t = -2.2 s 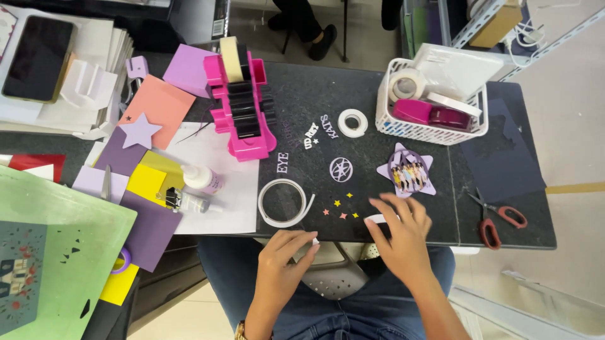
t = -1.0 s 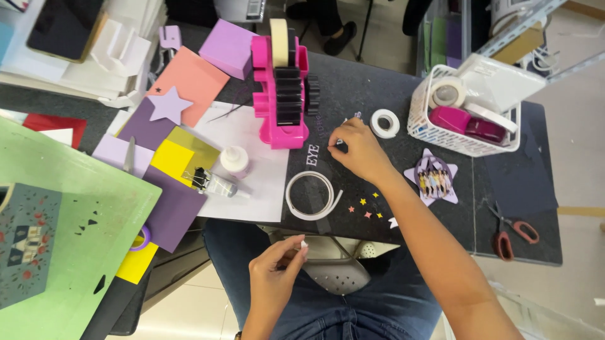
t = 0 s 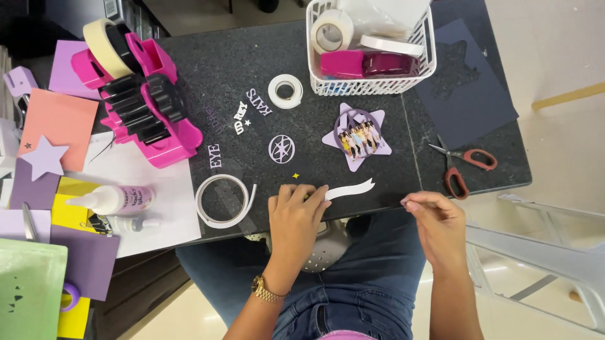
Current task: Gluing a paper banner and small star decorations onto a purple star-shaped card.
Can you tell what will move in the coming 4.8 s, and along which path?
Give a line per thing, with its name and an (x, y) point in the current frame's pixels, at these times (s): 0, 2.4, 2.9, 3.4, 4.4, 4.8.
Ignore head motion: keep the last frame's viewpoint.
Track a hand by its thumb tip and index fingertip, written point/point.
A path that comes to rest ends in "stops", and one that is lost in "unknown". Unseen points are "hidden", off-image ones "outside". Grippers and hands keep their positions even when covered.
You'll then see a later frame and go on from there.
red-handled scissors: (458, 163) (458, 163) (458, 163) (458, 163) (455, 216) outside
small dark purple paper letter: (405, 202) (392, 220) (392, 298) (364, 309) (296, 280) (309, 326)
right hand: (408, 204)/(412, 197) (394, 221)/(399, 214) (391, 293)/(405, 287) (392, 288)/(390, 276) (448, 217)/(443, 200) outside

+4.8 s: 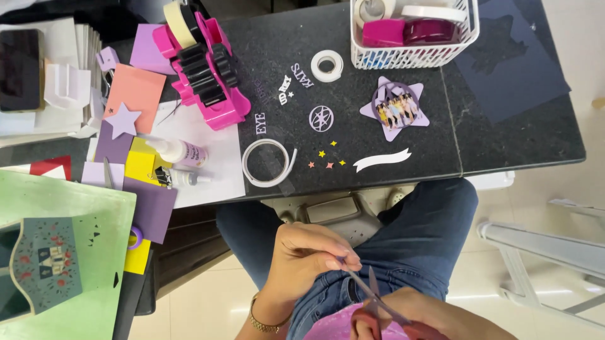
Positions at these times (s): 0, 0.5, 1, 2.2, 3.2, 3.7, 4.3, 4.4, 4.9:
glue bottle with lilac label: (182, 152) (182, 152) (182, 152) (182, 152) (182, 152) (182, 152) (185, 152) (186, 152) (249, 234)
red-handled scissors: (380, 304) (378, 307) (376, 306) (497, 151) stops
small dark purple paper letter: (341, 260) (339, 266) (341, 267) (341, 239) (250, 226) (220, 221) hidden hidden hidden
left hand: (339, 262)/(347, 253) (339, 270)/(345, 261) (341, 271)/(344, 263) (340, 244)/(340, 239) (330, 226)/(341, 212) (219, 226)/(222, 214) (189, 187)/(191, 174) (190, 185)/(194, 171) (240, 205)/(244, 193)
right hand: (362, 338)/outside (372, 333)/outside outside (443, 177)/(438, 175) (325, 232)/(329, 231) (214, 168)/(203, 156) (166, 135)/(169, 145) (168, 132)/(171, 144) (242, 221)/(240, 224)

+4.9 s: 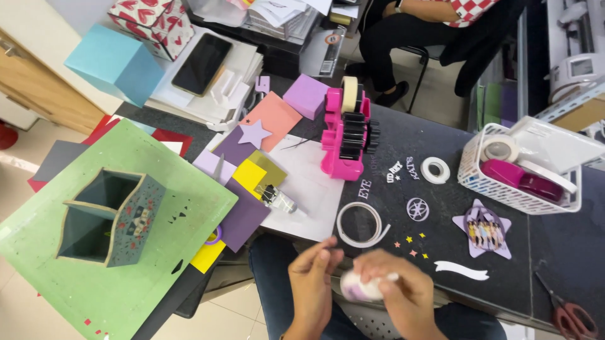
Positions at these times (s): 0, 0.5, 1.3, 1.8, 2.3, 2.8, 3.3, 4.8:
glue bottle with lilac label: (362, 286) (366, 327) (349, 319) (313, 323) (319, 309) outside (462, 325) outside
small dark purple paper letter: hidden hidden hidden hidden hidden (374, 300) hidden (465, 297)
left hand: (327, 251)/(329, 241) (356, 279)/(358, 278) (323, 270)/(324, 265) (288, 280)/(291, 274) (298, 263)/(299, 259) (367, 292)/(370, 289) (420, 311)/(423, 311) (463, 300)/(462, 287)
right hand: (381, 275)/(370, 276) outside outside (317, 199)/(320, 194) (348, 243)/(339, 231) outside/(413, 332) (452, 330)/(454, 292) outside

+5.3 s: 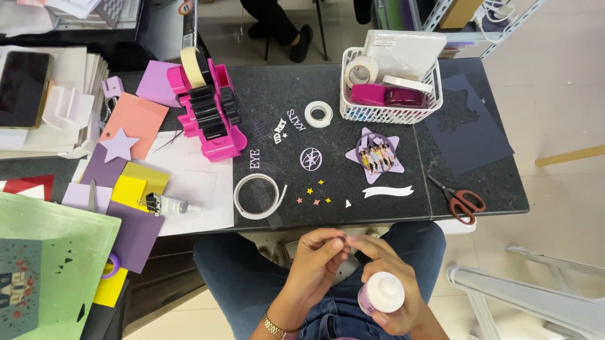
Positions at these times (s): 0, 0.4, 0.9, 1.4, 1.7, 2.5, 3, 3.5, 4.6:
glue bottle with lilac label: (380, 294) (414, 257) (547, 218) (508, 277) (420, 236) (458, 216) (482, 229) (525, 310) (525, 324)
small dark purple paper letter: (346, 242) (332, 257) (306, 276) (293, 270) (291, 262) (316, 260) (369, 265) (390, 313) (391, 319)
left hand: (343, 242)/(345, 234) (334, 263)/(333, 253) (306, 283)/(305, 270) (295, 276)/(293, 267) (293, 269)/(293, 261) (318, 265)/(317, 255) (373, 274)/(366, 260) (398, 323)/(385, 308) (398, 330)/(388, 312)
right hand: (377, 315)/(363, 284) (410, 274)/(409, 241) (525, 256)/(553, 226) (509, 274)/(492, 236) (428, 251)/(438, 221) (470, 212)/(481, 201) (515, 248)/(477, 200) outside/(526, 274) outside/(547, 293)

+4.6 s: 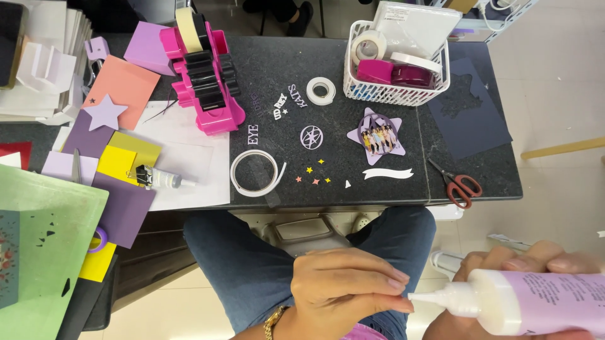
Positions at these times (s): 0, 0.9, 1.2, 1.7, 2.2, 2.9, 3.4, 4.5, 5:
glue bottle with lilac label: (534, 302) (525, 300) (525, 300) (528, 301) (537, 311) (540, 314) (543, 319) stops
small dark purple paper letter: (405, 296) (401, 296) (400, 296) (399, 298) (396, 299) (396, 301) (394, 303) stops
left hand: (411, 307)/(401, 289) (408, 307)/(398, 289) (408, 308)/(397, 290) (404, 309)/(394, 288) (404, 311)/(393, 296) (403, 314)/(393, 293) (398, 313)/(386, 300) (397, 319)/(386, 305) (395, 323)/(384, 306)
right hand: (585, 328)/(557, 273) (585, 325)/(553, 269) (589, 327)/(555, 270) (587, 330)/(552, 266) outside/(561, 283) outside/(564, 282) (580, 323)/(566, 286) outside/(567, 296) outside/(569, 298)

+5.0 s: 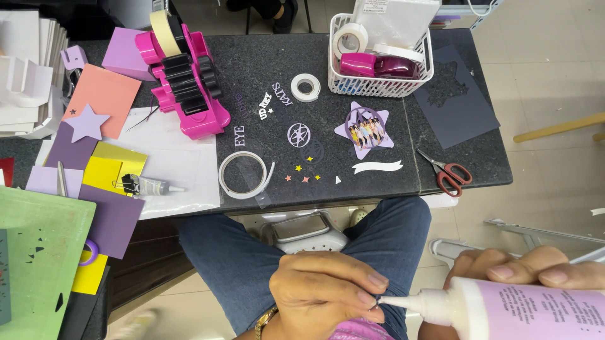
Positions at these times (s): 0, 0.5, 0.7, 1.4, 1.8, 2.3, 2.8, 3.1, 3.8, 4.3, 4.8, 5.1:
glue bottle with lilac label: (523, 312) (528, 317) (523, 320) (527, 324) (529, 255) (372, 160) (292, 125) (271, 126) (265, 125) stops
small dark purple paper letter: (377, 300) (378, 301) (379, 299) (380, 303) (358, 286) (244, 257) (248, 258) (248, 262) (292, 276) (328, 283) (326, 274) (321, 279)
left hand: (381, 318)/(370, 302) (380, 319)/(368, 300) (386, 317)/(372, 300) (389, 319)/(373, 298) (361, 299)/(354, 279) (253, 254)/(249, 242) (246, 266)/(242, 252) (245, 270)/(247, 256) (295, 286)/(291, 272) (332, 298)/(325, 280) (329, 286)/(328, 267) (318, 288)/(325, 269)
right hand: (564, 327)/(553, 282) (554, 335)/(564, 291) outside/(569, 305) outside/(569, 307) (563, 278)/(531, 215) (379, 173)/(361, 154) (282, 143)/(294, 112) (266, 142)/(275, 112) (320, 278)/(335, 274) (343, 282)/(340, 281) (336, 274)/(341, 268) (344, 280)/(339, 272)

